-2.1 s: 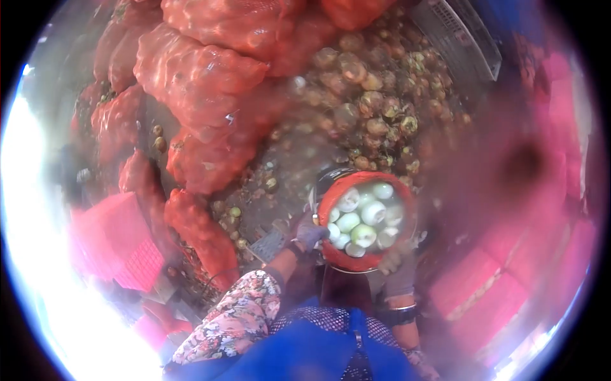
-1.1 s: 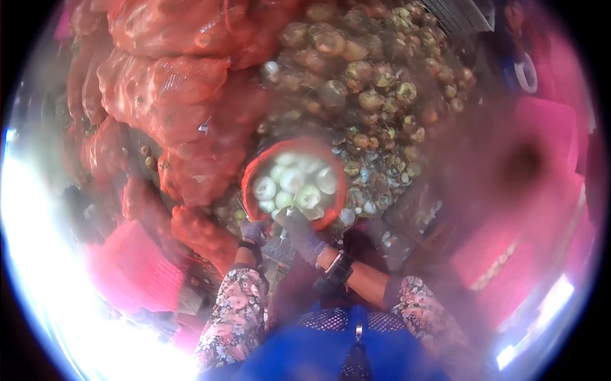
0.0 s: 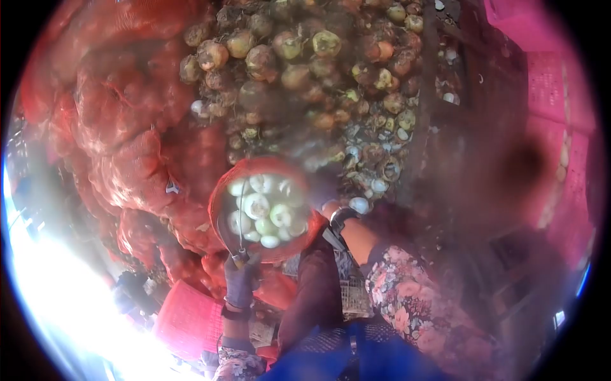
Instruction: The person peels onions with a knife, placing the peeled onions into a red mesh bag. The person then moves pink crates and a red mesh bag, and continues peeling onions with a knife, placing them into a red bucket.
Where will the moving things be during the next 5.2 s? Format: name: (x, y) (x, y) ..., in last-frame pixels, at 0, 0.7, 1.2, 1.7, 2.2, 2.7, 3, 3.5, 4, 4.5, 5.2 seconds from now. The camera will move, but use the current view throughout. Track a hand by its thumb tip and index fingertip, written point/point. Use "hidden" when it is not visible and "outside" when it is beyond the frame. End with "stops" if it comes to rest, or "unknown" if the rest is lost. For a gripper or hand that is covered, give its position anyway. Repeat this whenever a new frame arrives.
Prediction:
curved knife: (241, 224) (242, 264) (246, 306) (292, 230) (243, 193) (228, 205) (405, 18) (490, 99) (496, 158) (494, 202) (411, 228)
left hand: (256, 253)/(251, 254) (214, 226)/(207, 222) (298, 301)/(285, 285) (317, 266)/(310, 244) (269, 238)/(263, 214) (245, 253)/(246, 244) (425, 100)/(424, 70) (492, 155)/(487, 138) (516, 199)/(512, 186) (493, 229)/(489, 218) (420, 267)/(415, 253)
right hand: (300, 193)/(307, 177) (371, 188)/(367, 179) (575, 195)/(578, 186) unknown

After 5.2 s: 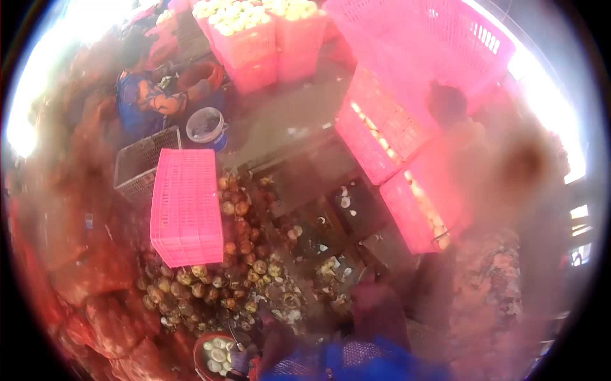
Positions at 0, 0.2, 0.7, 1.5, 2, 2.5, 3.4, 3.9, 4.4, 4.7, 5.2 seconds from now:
curved knife: (234, 335) (230, 333) (209, 343) (197, 308) (146, 316) hidden hidden (201, 302) hidden hidden hidden
empty pink plastic crate: (420, 52) (378, 104) (275, 264) (284, 269) (205, 228) (115, 248) (185, 282) stops
left hand: (253, 346)/(250, 343) (244, 348)/(242, 345) (229, 353)/(225, 347) (215, 324)/(219, 316) (185, 347)/(180, 335) (158, 328)/(152, 319) (201, 314)/(201, 304) (211, 320)/(208, 311) (222, 237)/(223, 224) (208, 218)/(205, 206) (194, 233)/(198, 219)
right hand: (427, 91)/(432, 88) (418, 94)/(423, 95) (294, 245)/(304, 253) (295, 275)/(298, 275) (196, 305)/(197, 296) (122, 295)/(123, 282) (367, 346)/(367, 345) (357, 349)/(356, 347) (361, 361)/(362, 363) (361, 353)/(361, 355) (399, 347)/(401, 346)

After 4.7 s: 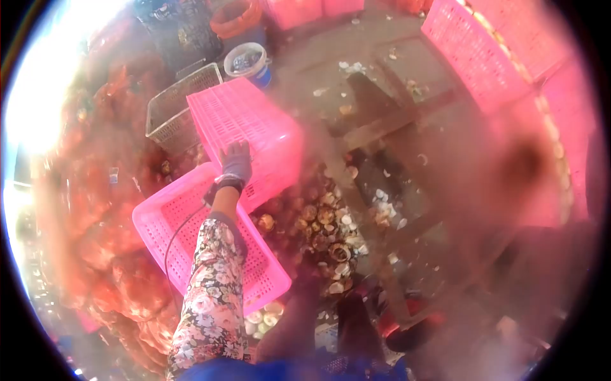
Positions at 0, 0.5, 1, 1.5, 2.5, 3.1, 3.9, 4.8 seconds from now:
left hand: (248, 158)/(244, 141) (227, 178)/(232, 159) (230, 178)/(240, 153) (237, 179)/(240, 153) (249, 189)/(249, 160) (249, 187)/(250, 169) (251, 211)/(244, 193) (261, 329)/(255, 327)
right hand: (418, 339)/(415, 339) (459, 337)/(459, 335) (431, 371)/(430, 370) (424, 370)/(423, 369) (394, 364)/(394, 364) (401, 356)/(399, 354) (455, 269)/(452, 266) (451, 281)/(449, 279)

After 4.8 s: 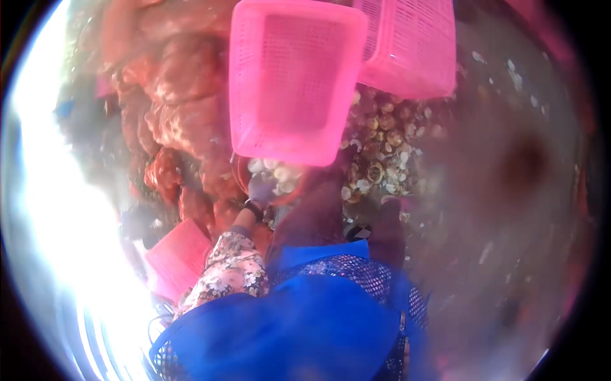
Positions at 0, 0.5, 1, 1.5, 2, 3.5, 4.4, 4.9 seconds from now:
curved knife: hidden (289, 129) (380, 92) (390, 108) (413, 108) hidden hidden (512, 263)
peeled white onion: (526, 155) (526, 155) (526, 155) (526, 155) (526, 155) (526, 155) (483, 184) (496, 254)
peeled white onion: (531, 171) (531, 171) (531, 171) (531, 171) (531, 171) (531, 171) (402, 224) (318, 262)
left hand: (274, 180)/(270, 174) (292, 153)/(292, 142) (369, 121)/(375, 109) (383, 138)/(385, 128) (410, 132)/(413, 126) (501, 158)/(516, 155) (482, 185)/(482, 174) (493, 263)/(496, 249)
right hand: (415, 289)/(414, 286) (400, 299)/(390, 300) (350, 296)/(346, 294) (413, 290)/(414, 288) (413, 274)/(424, 279) (510, 171)/(523, 172) (412, 230)/(414, 239) (332, 289)/(324, 299)

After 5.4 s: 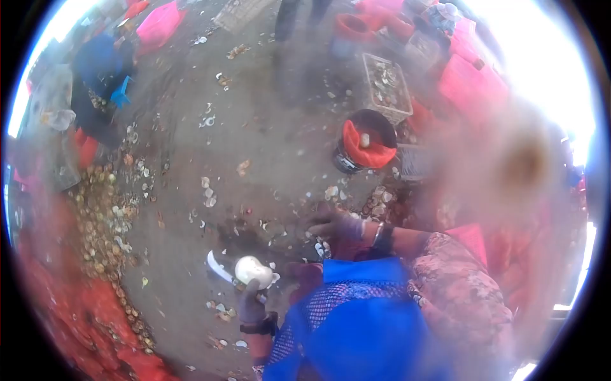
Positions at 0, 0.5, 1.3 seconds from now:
curved knife: (221, 269) (307, 168) (291, 123)
peeled white onion: (252, 271) (334, 138) (407, 156)
left hand: (256, 279)/(253, 265) (333, 185)/(317, 165) (299, 145)/(297, 138)
right hand: (316, 241)/(307, 230) (328, 166)/(312, 170) (409, 181)/(389, 177)

